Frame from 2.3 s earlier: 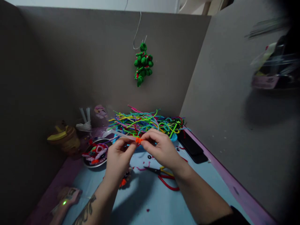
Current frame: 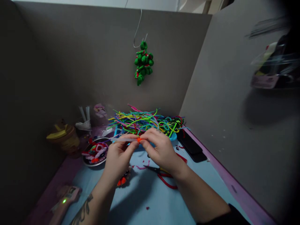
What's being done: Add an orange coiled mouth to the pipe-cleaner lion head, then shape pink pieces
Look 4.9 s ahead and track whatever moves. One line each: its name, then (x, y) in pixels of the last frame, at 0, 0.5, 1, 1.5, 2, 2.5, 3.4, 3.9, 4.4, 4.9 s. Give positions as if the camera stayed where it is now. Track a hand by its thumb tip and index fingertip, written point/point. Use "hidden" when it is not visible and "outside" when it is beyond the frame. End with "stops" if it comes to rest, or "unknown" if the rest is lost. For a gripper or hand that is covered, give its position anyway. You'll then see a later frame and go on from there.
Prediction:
left hand: (137, 141)/(139, 140) (140, 142)/(140, 141) (140, 141)/(139, 139) (143, 141)/(142, 140) (135, 136)/(135, 138) (138, 139)/(137, 141) (140, 140)/(139, 140) (140, 140)/(140, 139) (139, 139)/(139, 140) (133, 136)/(134, 140)
right hand: (141, 140)/(138, 142) (146, 135)/(143, 137) (145, 136)/(142, 137) (147, 136)/(144, 140) (143, 141)/(139, 133) (145, 141)/(141, 145) (144, 137)/(142, 139) (147, 135)/(144, 136) (146, 136)/(143, 139) (142, 139)/(140, 131)

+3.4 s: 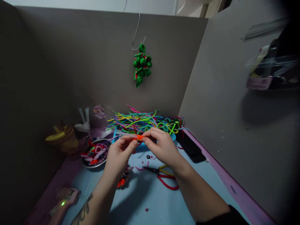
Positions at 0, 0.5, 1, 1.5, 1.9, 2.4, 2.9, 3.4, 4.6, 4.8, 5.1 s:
left hand: (139, 141)/(138, 141) (139, 141)/(139, 140) (137, 140)/(138, 141) (132, 137)/(133, 141) (137, 142)/(138, 144) (139, 142)/(139, 139) (139, 143)/(140, 138) (139, 143)/(140, 139) (132, 140)/(135, 141) (136, 142)/(139, 143) (132, 141)/(136, 139)
right hand: (143, 137)/(141, 140) (145, 136)/(143, 137) (145, 137)/(142, 140) (141, 140)/(139, 132) (142, 140)/(142, 147) (146, 135)/(145, 139) (146, 135)/(145, 138) (145, 136)/(144, 139) (139, 143)/(136, 138) (138, 142)/(140, 151) (143, 138)/(143, 145)

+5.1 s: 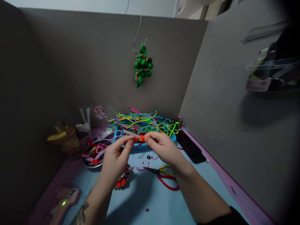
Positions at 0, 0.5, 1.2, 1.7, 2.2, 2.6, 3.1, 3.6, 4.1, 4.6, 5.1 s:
left hand: (133, 141)/(137, 139) (141, 145)/(140, 138) (142, 144)/(141, 137) (141, 144)/(140, 139) (142, 143)/(141, 140) (133, 137)/(134, 141) (136, 140)/(138, 142) (136, 141)/(136, 139) (138, 142)/(137, 138) (139, 143)/(136, 137) (139, 145)/(137, 138)
right hand: (144, 138)/(144, 145) (145, 137)/(143, 142) (145, 136)/(143, 139) (148, 137)/(144, 139) (149, 136)/(146, 143) (138, 144)/(139, 135) (140, 139)/(139, 145) (142, 138)/(140, 144) (143, 136)/(142, 142) stops

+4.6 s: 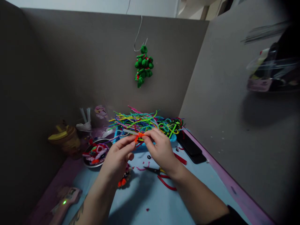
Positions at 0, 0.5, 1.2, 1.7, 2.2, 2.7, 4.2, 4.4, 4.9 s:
orange pipe cleaner: (140, 135) (140, 136) (139, 136) (139, 136) (135, 140) (137, 139) stops
translucent glue stick: (138, 134) (138, 134) (137, 135) (137, 135) (135, 140) (136, 138) (136, 135) (136, 136) (136, 138)
left hand: (140, 143)/(137, 137) (139, 145)/(138, 138) (138, 140)/(138, 138) (136, 141)/(137, 139) (135, 137)/(132, 144) (134, 137)/(134, 143) (136, 141)/(136, 137) (137, 142)/(137, 138) (137, 139)/(136, 146)
right hand: (144, 136)/(143, 140) (144, 137)/(143, 140) (144, 137)/(142, 140) (145, 137)/(142, 141) (141, 141)/(137, 144) (140, 139)/(138, 143) (142, 137)/(140, 143) stops

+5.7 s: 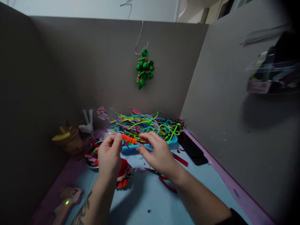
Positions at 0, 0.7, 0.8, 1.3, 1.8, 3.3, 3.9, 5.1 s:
orange pipe cleaner: (129, 139) (134, 143) (134, 143) (134, 146) (134, 140) (134, 138) (134, 142) (135, 144)
translucent glue stick: (130, 139) (138, 146) (140, 149) (137, 150) (139, 142) (138, 140) (137, 144) (139, 146)
left hand: (121, 134)/(120, 145) (127, 136)/(127, 142) (127, 136)/(127, 142) (129, 138)/(127, 146) (128, 135)/(128, 144) (134, 137)/(132, 135) (136, 140)/(137, 136) (131, 141)/(134, 138)
right hand: (137, 147)/(138, 137) (138, 145)/(139, 151) (138, 147)/(139, 151) (136, 153)/(138, 155) (140, 143)/(141, 148) (140, 141)/(138, 144) (137, 144)/(141, 151) (140, 149)/(140, 153)

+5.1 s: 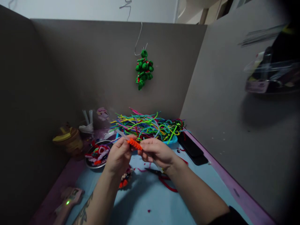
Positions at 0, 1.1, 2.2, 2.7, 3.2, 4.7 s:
orange pipe cleaner: (135, 144) (130, 143) (132, 139) (132, 140) (133, 141) (85, 129)
translucent glue stick: (139, 146) (133, 145) (132, 140) (133, 141) (134, 142) (168, 103)
left hand: (130, 141)/(133, 138) (127, 137)/(128, 139) (133, 139)/(134, 137) (134, 139)/(135, 138) (135, 139)/(136, 140) (94, 129)/(87, 126)
right hand: (139, 149)/(139, 153) (136, 146)/(135, 150) (137, 143)/(137, 145) (136, 145)/(138, 148) (137, 147)/(137, 148) (167, 123)/(165, 124)

